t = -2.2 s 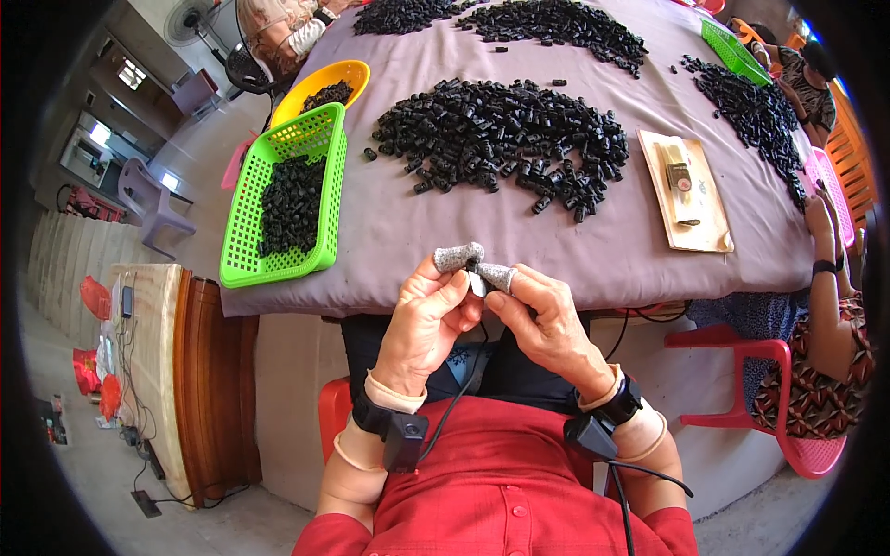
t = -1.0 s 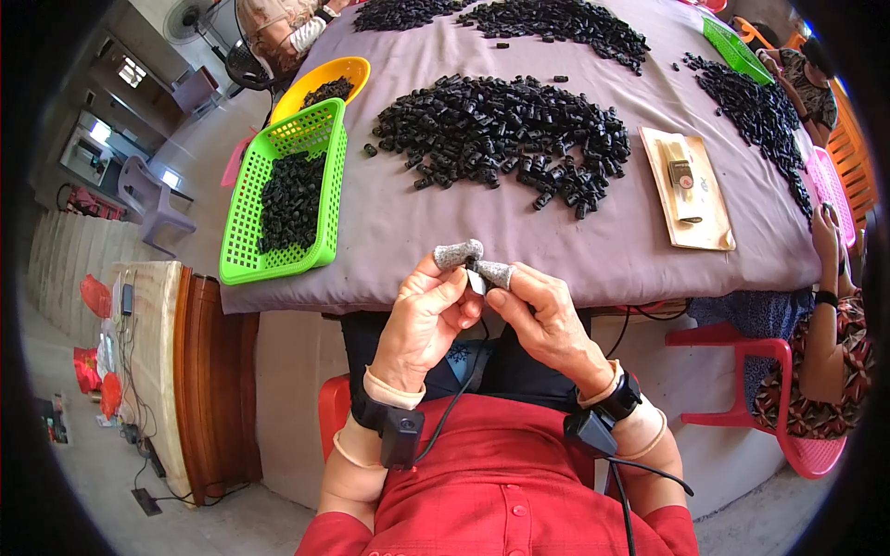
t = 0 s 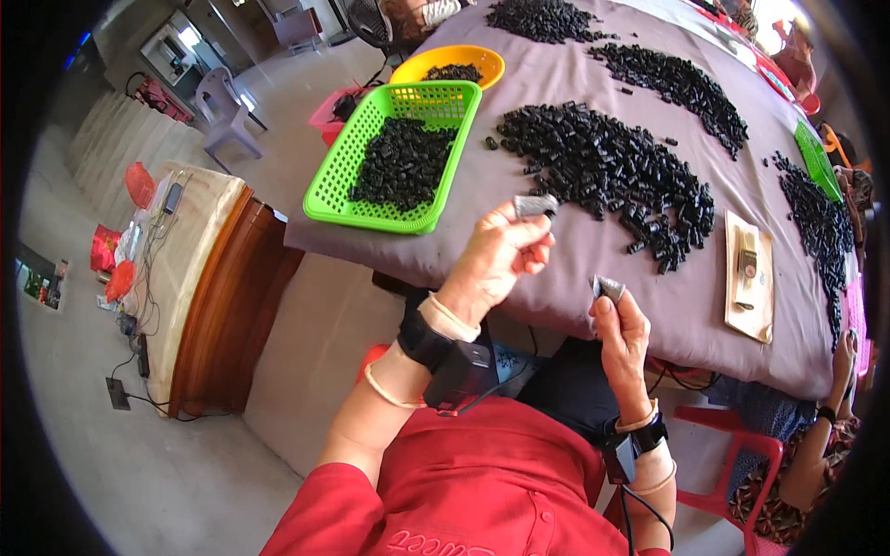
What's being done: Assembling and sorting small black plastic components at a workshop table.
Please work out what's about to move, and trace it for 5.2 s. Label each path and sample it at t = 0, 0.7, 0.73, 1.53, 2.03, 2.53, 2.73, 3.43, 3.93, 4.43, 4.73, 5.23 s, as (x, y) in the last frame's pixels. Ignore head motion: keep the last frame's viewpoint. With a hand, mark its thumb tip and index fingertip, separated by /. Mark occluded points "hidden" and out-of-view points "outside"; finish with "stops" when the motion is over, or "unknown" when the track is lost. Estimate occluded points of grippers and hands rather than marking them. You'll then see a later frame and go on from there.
small metal trimming knife: (597, 292) (614, 283) (617, 283) (637, 284) (662, 173) (616, 146) (610, 155) (618, 209) (664, 208) (667, 250) (641, 282) (627, 297)
bunch of black plastic components: (598, 164) (598, 164) (598, 164) (598, 164) (598, 164) (590, 182) (586, 197) (590, 241) (592, 233) (579, 223) stops
small black plastic component: hidden hidden hidden hidden hidden hidden hidden hidden (559, 286) (559, 281) (560, 278) (586, 299)
left hand: (541, 216)/(546, 207) (588, 212)/(591, 206) (596, 218)/(598, 212) (589, 165)/(591, 158) (572, 119)/(569, 110) (586, 151)/(577, 137) (585, 166)/(573, 150) (581, 224)/(581, 193) (553, 186)/(549, 169) (549, 281)/(559, 268) (549, 281)/(561, 268) (583, 307)/(588, 298)
right hand: (602, 303)/(595, 294) (616, 296)/(611, 284) (620, 295)/(615, 282) (620, 287)/(627, 274) (649, 174)/(652, 172) (609, 152)/(615, 157) (603, 163)/(611, 169) (609, 222)/(613, 211) (651, 212)/(646, 195) (652, 254)/(644, 248) (624, 282)/(621, 275) (604, 296)/(606, 287)

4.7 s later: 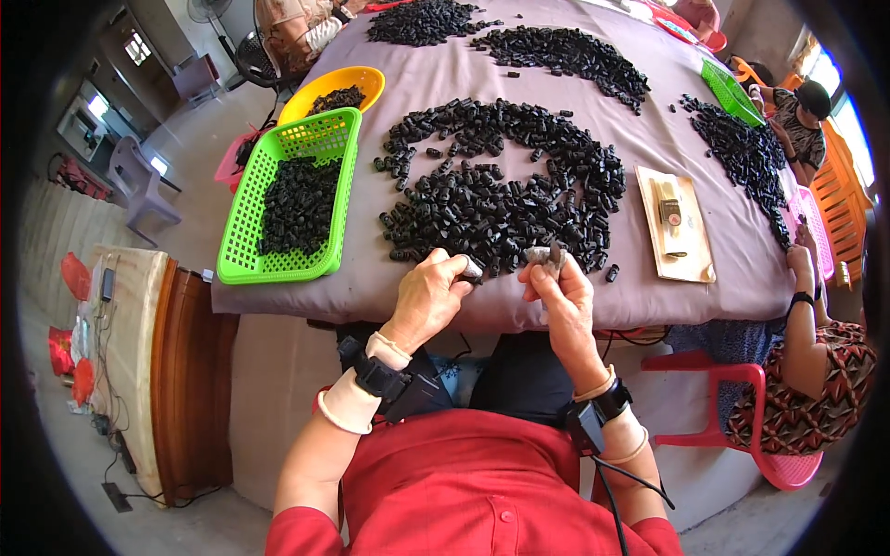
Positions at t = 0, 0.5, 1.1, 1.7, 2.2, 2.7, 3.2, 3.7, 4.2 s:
small metal trimming knife: (553, 264) (542, 283) (544, 286) (543, 285) (545, 285) (534, 285) stops
small black plastic component: (474, 279) (501, 295) (501, 296) (502, 295) (505, 297) (500, 301) (495, 300) (497, 309) (489, 305)
left hand: (464, 286)/(472, 270) (499, 304)/(503, 294) (504, 307)/(497, 281) (501, 305)/(501, 288) (499, 298)/(498, 289) (490, 295)/(490, 290) (485, 294)/(492, 288) (485, 309)/(492, 297) (477, 305)/(485, 289)
right hand: (536, 269)/(531, 262) (518, 288)/(518, 279) (523, 291)/(520, 273) (523, 290)/(518, 275) (522, 291)/(520, 276) (514, 289)/(510, 275) (511, 303)/(509, 280) stops

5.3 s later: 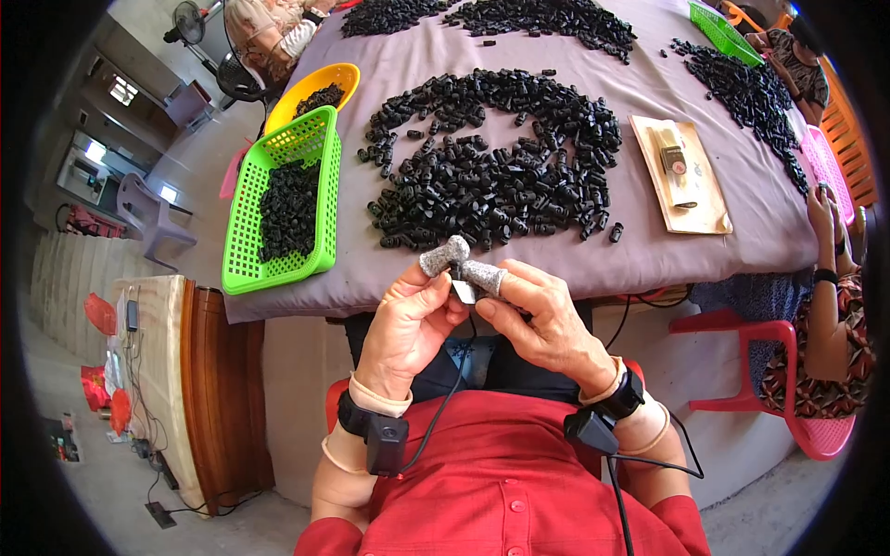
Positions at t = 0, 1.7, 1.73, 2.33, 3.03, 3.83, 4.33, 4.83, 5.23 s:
small metal trimming knife: (466, 292) (463, 289) (463, 289) (463, 290) (470, 281) (515, 263) stops
left hand: (442, 275)/(457, 248) (442, 275)/(457, 251) (442, 275)/(456, 251) (439, 279)/(454, 252) (436, 273)/(447, 257) (312, 224)/(313, 210) (425, 223)/(428, 208) (452, 224)/(452, 205) (445, 205)/(449, 190)
right hand: (486, 308)/(490, 294) (480, 308)/(487, 298) (480, 308)/(488, 300) (480, 309)/(490, 302) (486, 294)/(482, 282) (497, 272)/(492, 261) stops

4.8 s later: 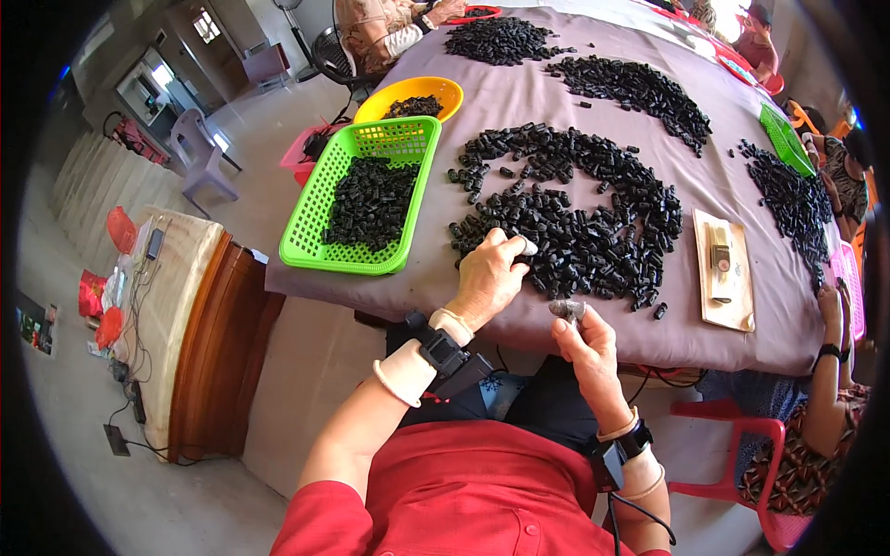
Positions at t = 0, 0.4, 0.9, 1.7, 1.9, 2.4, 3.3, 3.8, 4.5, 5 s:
small metal trimming knife: (572, 317) (576, 319) (583, 321) (547, 325) (538, 329) (535, 332) (535, 331) stops
small black plastic component: (521, 259) (528, 246) (544, 308) (528, 309) stops
left hand: (523, 266)/(528, 249) (530, 249)/(536, 236) (532, 302)/(541, 300) (517, 303)/(533, 290) (518, 305)/(537, 295) stops
right hand: (556, 323)/(553, 312) (559, 325)/(556, 313) (566, 327)/(567, 303) (556, 341)/(554, 327) (549, 346)/(550, 336) (548, 350)/(549, 335) (545, 350)/(546, 331) (540, 347)/(548, 345) stops

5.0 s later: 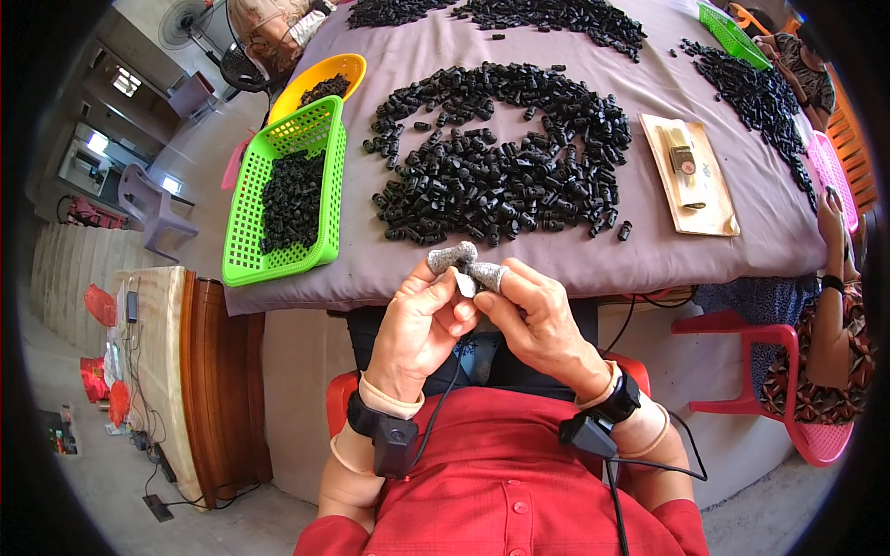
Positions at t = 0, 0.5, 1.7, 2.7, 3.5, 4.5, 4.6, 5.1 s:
small metal trimming knife: (467, 285) (466, 286) (494, 261) (533, 252) (488, 273) (523, 265) (525, 262) (479, 286)
small black plastic component: hidden hidden (456, 200) (499, 268) (457, 264) (493, 281) (490, 278) (462, 272)
left hand: (447, 269)/(461, 251) (443, 271)/(460, 249) (463, 205)/(460, 188) (500, 278)/(501, 260) (440, 258)/(455, 241) (483, 285)/(491, 252) (478, 280)/(487, 251) (449, 272)/(460, 247)
right hand: (484, 301)/(491, 292) (483, 302)/(490, 296) (506, 276)/(501, 264) (517, 268)/(519, 240) (500, 286)/(488, 268) (504, 282)/(501, 257) (509, 275)/(504, 252) (495, 302)/(493, 284)

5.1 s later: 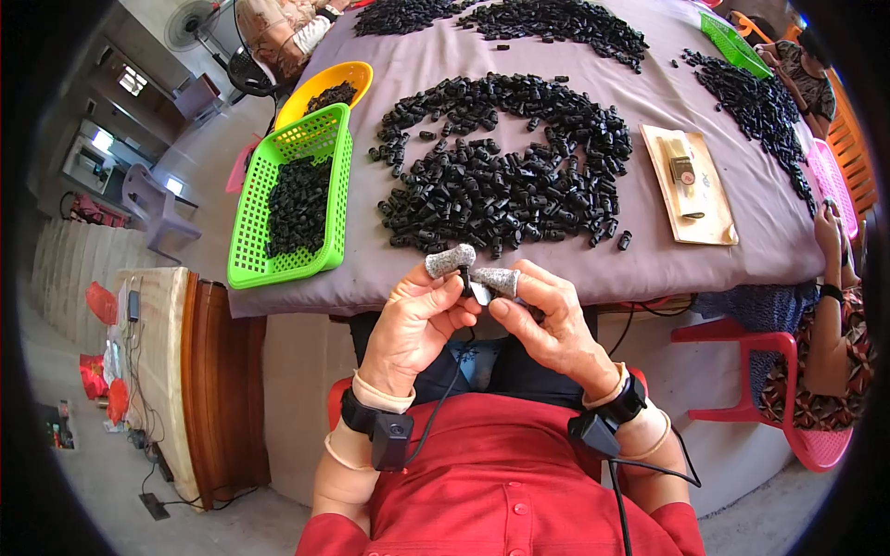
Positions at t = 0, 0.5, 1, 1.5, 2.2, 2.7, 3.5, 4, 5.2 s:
small metal trimming knife: (481, 293) (472, 299) (472, 298) (469, 296) (467, 302) (467, 301) (474, 293) (511, 276) (548, 259)
small black plastic component: (464, 279) (461, 279) (463, 277) (460, 277) (459, 281) (460, 282) (455, 287) (487, 304) hidden
left hand: (451, 279)/(463, 255) (449, 283)/(463, 257) (450, 282)/(463, 263) (448, 282)/(459, 264) (445, 284)/(459, 266) (447, 286)/(459, 264) (443, 286)/(455, 264) (475, 298)/(485, 281) (450, 239)/(456, 226)
right hand: (496, 309)/(495, 291) (490, 314)/(482, 290) (491, 312)/(488, 299) (485, 313)/(484, 298) (485, 316)/(482, 303) (486, 317)/(482, 302) (478, 314)/(477, 302) (490, 291)/(488, 278) (531, 254)/(527, 252)

